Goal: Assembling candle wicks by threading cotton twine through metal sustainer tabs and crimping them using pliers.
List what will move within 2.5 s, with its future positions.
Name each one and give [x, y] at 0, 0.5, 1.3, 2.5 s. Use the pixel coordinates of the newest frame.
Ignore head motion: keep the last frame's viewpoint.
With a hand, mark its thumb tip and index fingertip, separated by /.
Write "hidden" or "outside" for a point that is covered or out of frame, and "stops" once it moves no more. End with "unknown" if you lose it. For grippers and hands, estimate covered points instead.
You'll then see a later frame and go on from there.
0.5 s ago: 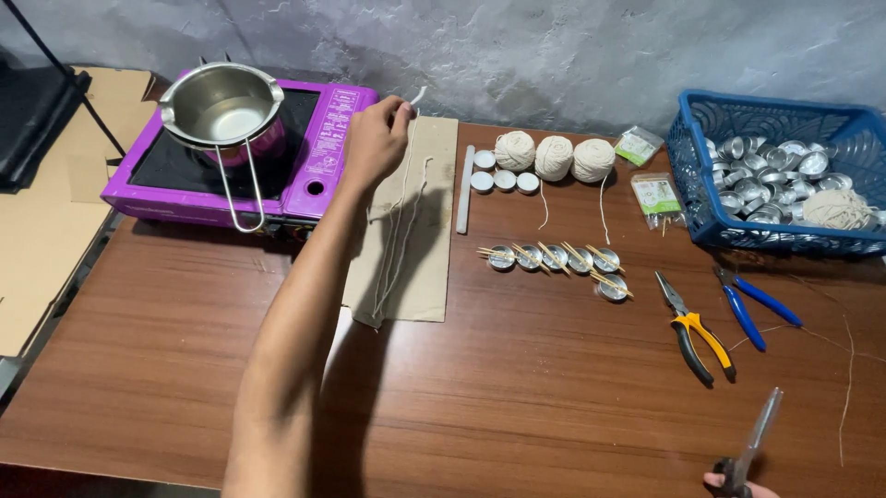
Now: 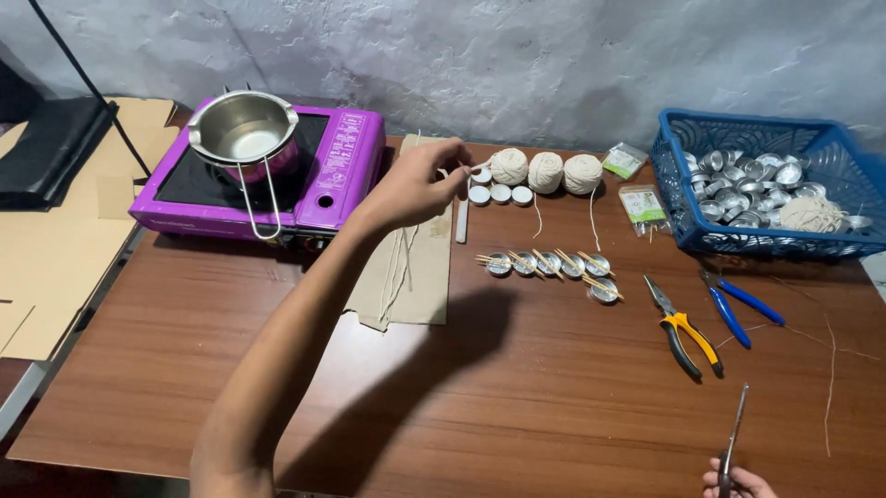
length of white cotton wick: [446, 176] [429, 179] [400, 183] [371, 176]
left hand: [464, 171]/[469, 176] [453, 168]/[441, 167] [391, 173]/[396, 174] [386, 130]/[392, 126]
right hand: [732, 464]/[709, 458] [728, 461]/[707, 455] [731, 464]/[713, 461] [730, 490]/[717, 467]

